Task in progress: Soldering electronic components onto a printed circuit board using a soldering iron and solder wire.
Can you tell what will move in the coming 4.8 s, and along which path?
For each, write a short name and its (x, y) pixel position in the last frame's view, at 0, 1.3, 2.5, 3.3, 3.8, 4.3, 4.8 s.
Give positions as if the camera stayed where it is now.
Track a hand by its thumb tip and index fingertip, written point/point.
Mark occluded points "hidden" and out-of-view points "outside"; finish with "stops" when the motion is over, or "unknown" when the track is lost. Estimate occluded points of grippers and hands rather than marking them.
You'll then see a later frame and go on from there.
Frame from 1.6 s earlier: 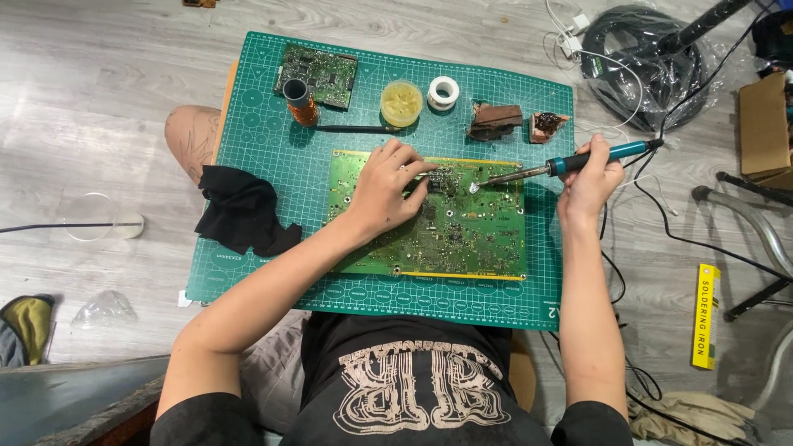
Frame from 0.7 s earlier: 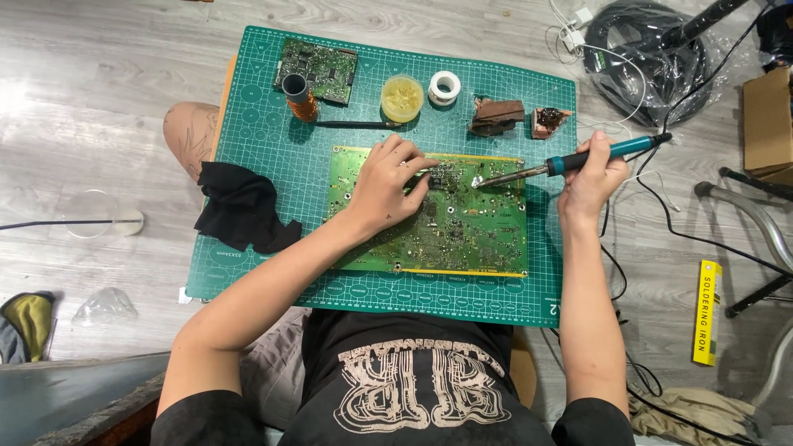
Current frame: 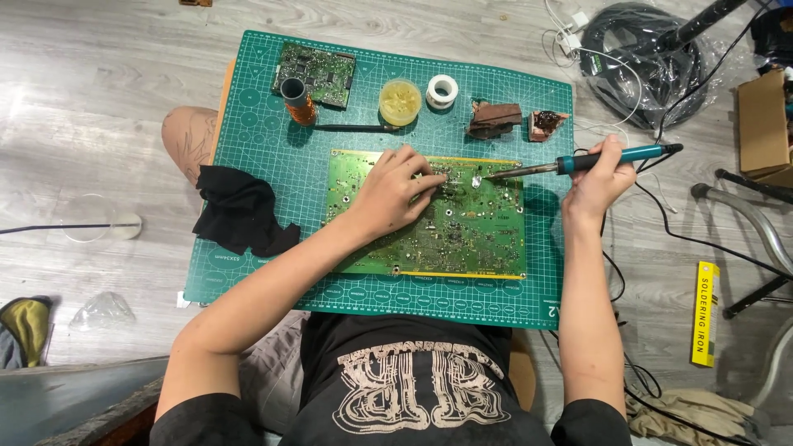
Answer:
right hand: (617, 139)/(594, 158) (596, 137)/(577, 153) (613, 137)/(592, 154) (598, 136)/(578, 154) stops

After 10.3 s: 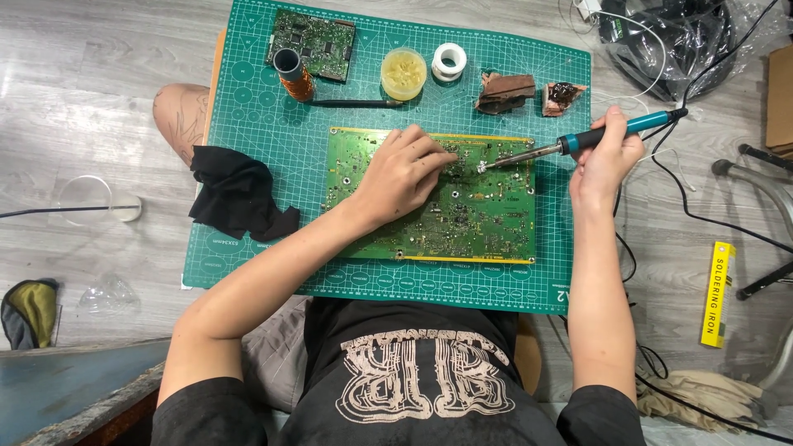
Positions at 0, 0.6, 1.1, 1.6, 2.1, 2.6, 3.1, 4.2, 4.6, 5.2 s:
left hand: (442, 159)/(454, 161) (432, 151)/(444, 147) stops

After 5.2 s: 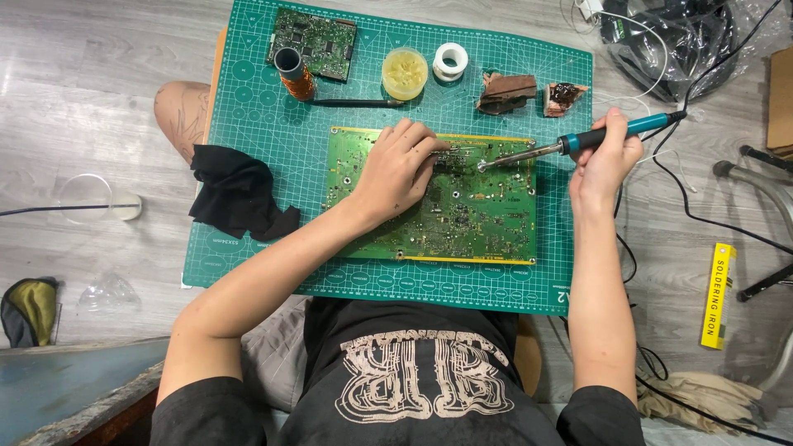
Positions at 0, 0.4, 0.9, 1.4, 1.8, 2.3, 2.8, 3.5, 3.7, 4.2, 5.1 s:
thin metal tweezers: (440, 157) (439, 156) (438, 155) (436, 155) (437, 155) (436, 157) (438, 159) (439, 160) (438, 160) (449, 177) (448, 173)
left hand: (433, 152)/(446, 148) (434, 152)/(445, 147) (433, 152)/(446, 148) (433, 153)/(445, 148) (432, 152)/(446, 148) (434, 156)/(447, 151) (432, 159)/(445, 152) (434, 159)/(445, 153) (433, 160)/(445, 154) (442, 177)/(452, 173) (441, 173)/(448, 169)

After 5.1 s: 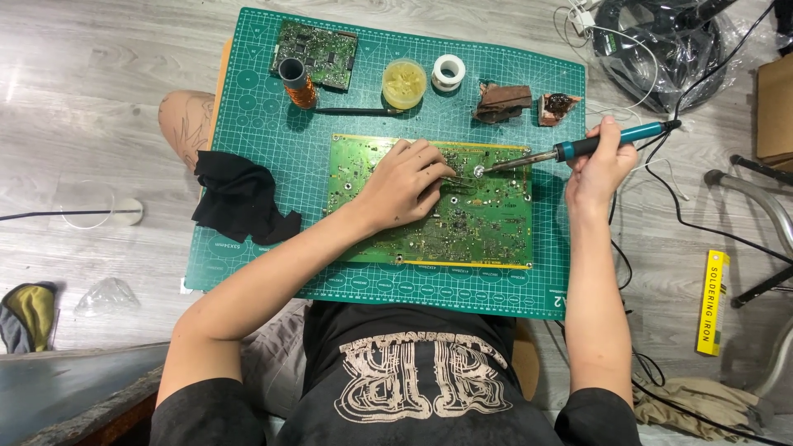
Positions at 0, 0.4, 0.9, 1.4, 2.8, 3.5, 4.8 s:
thin metal tweezers: (446, 178) (436, 166) stops
left hand: (439, 179)/(447, 174) (434, 166)/(444, 159) stops

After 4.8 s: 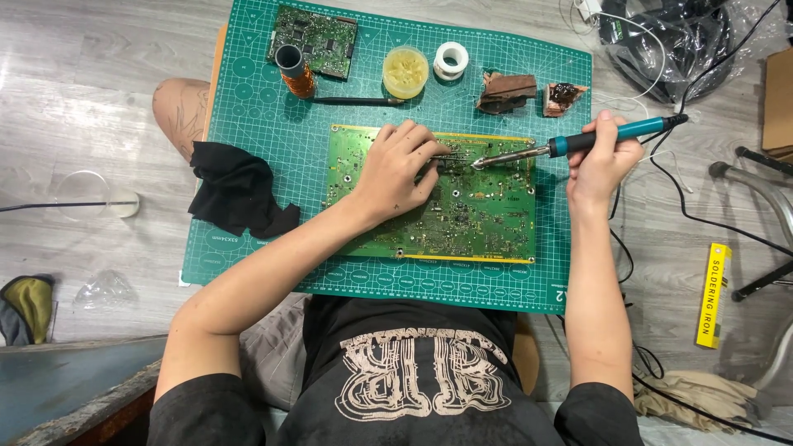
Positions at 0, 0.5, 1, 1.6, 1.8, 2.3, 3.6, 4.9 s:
teal and black soldering iron: (576, 144) (586, 144) (579, 143) (592, 142) stops
left hand: (435, 158)/(446, 152) (434, 159)/(448, 152) (433, 162)/(443, 149) (436, 172)/(451, 160) (435, 171)/(451, 160) (434, 172)/(445, 160) (434, 169)/(446, 155) (436, 178)/(450, 164)
right hand: (611, 113)/(589, 134) (625, 114)/(600, 135) (614, 113)/(596, 134) (631, 116)/(611, 137) (629, 115)/(609, 138) (627, 116)/(606, 138) (626, 115)/(607, 138) (633, 120)/(613, 138)

